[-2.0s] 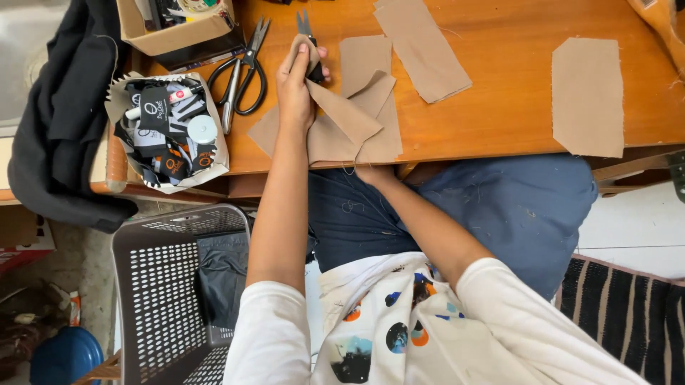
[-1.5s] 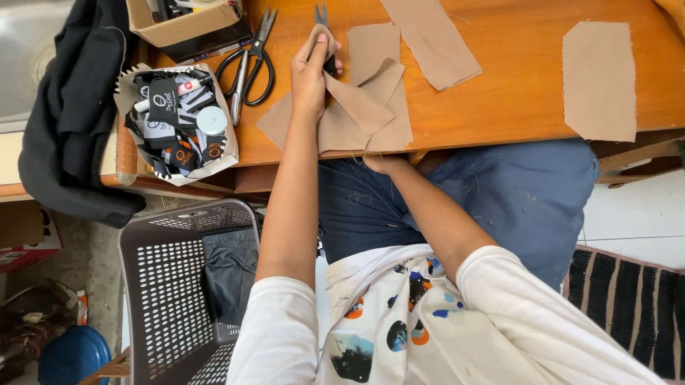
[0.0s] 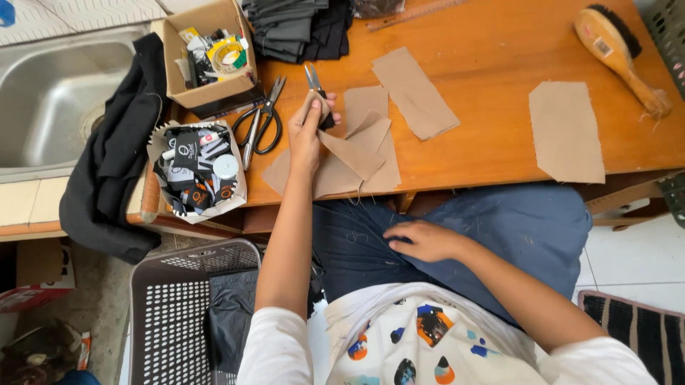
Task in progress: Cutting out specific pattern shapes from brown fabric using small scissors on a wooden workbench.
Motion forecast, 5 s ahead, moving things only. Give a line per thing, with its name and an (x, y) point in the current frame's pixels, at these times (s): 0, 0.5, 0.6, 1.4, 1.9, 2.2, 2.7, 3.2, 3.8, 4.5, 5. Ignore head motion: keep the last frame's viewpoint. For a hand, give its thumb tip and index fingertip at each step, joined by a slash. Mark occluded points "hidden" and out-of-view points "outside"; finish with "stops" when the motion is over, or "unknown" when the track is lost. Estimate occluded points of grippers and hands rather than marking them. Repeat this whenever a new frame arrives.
brown fabric piece: (342, 143) (453, 275) (460, 282) (441, 270) (431, 272) (431, 276) (432, 273) (432, 274) (431, 273) stops
small black thread snips: (321, 101) (476, 214) (480, 227) (533, 229) (506, 291) (495, 297) (495, 295) (494, 297) (489, 296) stops
left hand: (317, 98)/(328, 94) (464, 226)/(489, 226) (490, 257)/(500, 248) (434, 228)/(458, 237) (457, 274)/(447, 243) (455, 276)/(449, 249) (453, 270)/(449, 248) (450, 273)/(448, 252) (452, 275)/(447, 252) (448, 279)/(445, 252) (444, 276)/(442, 251)
right hand: (394, 238)/(389, 226) (497, 209)/(466, 184) (482, 217)/(452, 222) (491, 245)/(510, 246) (501, 262)/(485, 291) (486, 270)/(482, 303) (480, 267)/(488, 304) (481, 268)/(493, 307) (477, 269)/(490, 307) stops

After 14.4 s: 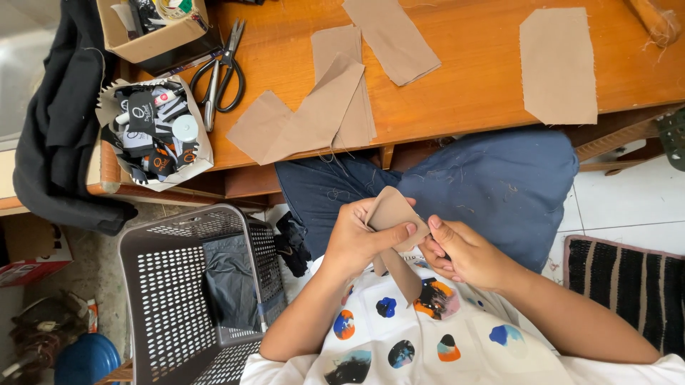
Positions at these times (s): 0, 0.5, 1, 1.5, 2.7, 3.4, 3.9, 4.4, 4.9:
left hand: (417, 230)/(412, 204) (418, 228)/(413, 206) (408, 224)/(406, 221) (403, 226)/(400, 225) (405, 224)/(403, 224) (409, 223)/(406, 224) (408, 225)/(405, 227) (408, 225)/(405, 224) (405, 217)/(406, 216)

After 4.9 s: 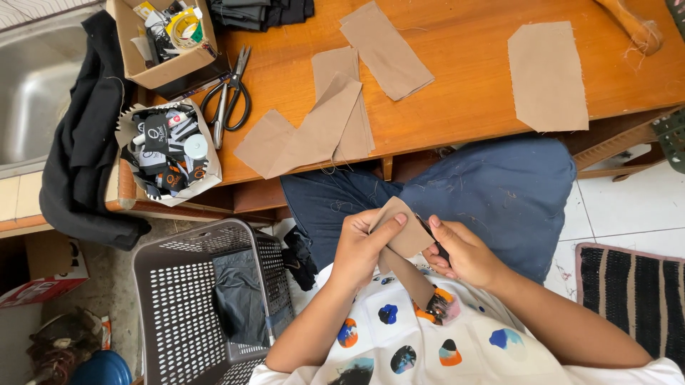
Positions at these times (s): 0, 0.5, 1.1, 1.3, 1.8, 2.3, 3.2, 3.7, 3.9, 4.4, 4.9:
brown fabric piece: (401, 235) (405, 237) (404, 238) (404, 238) (405, 238) (406, 238) (407, 239) (403, 233) (395, 225) (372, 199) (373, 197)
small black thread snips: (439, 245) (439, 248) (437, 250) (436, 249) (437, 249) (438, 250) (439, 250) (440, 231) (446, 216) stops
left hand: (402, 223)/(403, 222) (410, 223)/(407, 221) (410, 223)/(406, 221) (410, 223)/(405, 220) (411, 223)/(407, 220) (408, 223)/(405, 220) (411, 224)/(407, 223) (403, 208)/(409, 207) (367, 193)/(391, 167) (315, 187)/(361, 142) (357, 179)/(367, 140)
right hand: (432, 213)/(434, 252) (433, 217)/(414, 244) (430, 216)/(428, 253) (430, 215)/(428, 253) (429, 214)/(426, 253) (430, 213)/(427, 253) (428, 214)/(418, 253) (442, 207)/(424, 234) (422, 225)/(418, 207) (415, 229)/(418, 225) (418, 230)/(426, 228)

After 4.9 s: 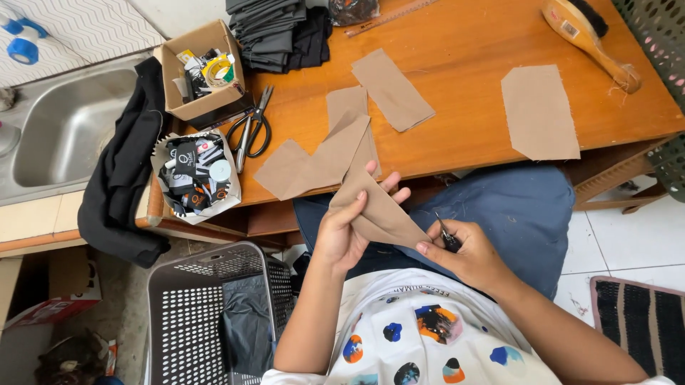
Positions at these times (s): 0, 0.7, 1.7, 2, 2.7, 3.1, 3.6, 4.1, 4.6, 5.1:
brown fabric piece: (378, 214) (373, 204) (391, 224) (382, 225) (384, 222) (383, 222) (381, 221) (406, 235) (420, 232) (410, 231)
small black thread snips: (448, 236) (442, 235) (447, 237) (453, 248) (447, 262) (446, 267) (445, 269) (455, 239) stops
left hand: (364, 196)/(373, 164) (328, 170)/(349, 141) (402, 222)/(406, 206) (379, 212)/(389, 200) (412, 238)/(398, 211) (412, 241)/(397, 213) (407, 245)/(396, 220) (373, 229)/(398, 216) (436, 301)/(436, 226) (423, 229)/(431, 226)
right hand: (420, 246)/(427, 244) (427, 247)/(423, 245) (430, 246)/(427, 248) (434, 256)/(431, 257) (450, 243)/(428, 265) (448, 243)/(433, 277) (442, 245)/(435, 277) (435, 247)/(434, 246) (439, 241)/(442, 242) (445, 244)/(441, 247)

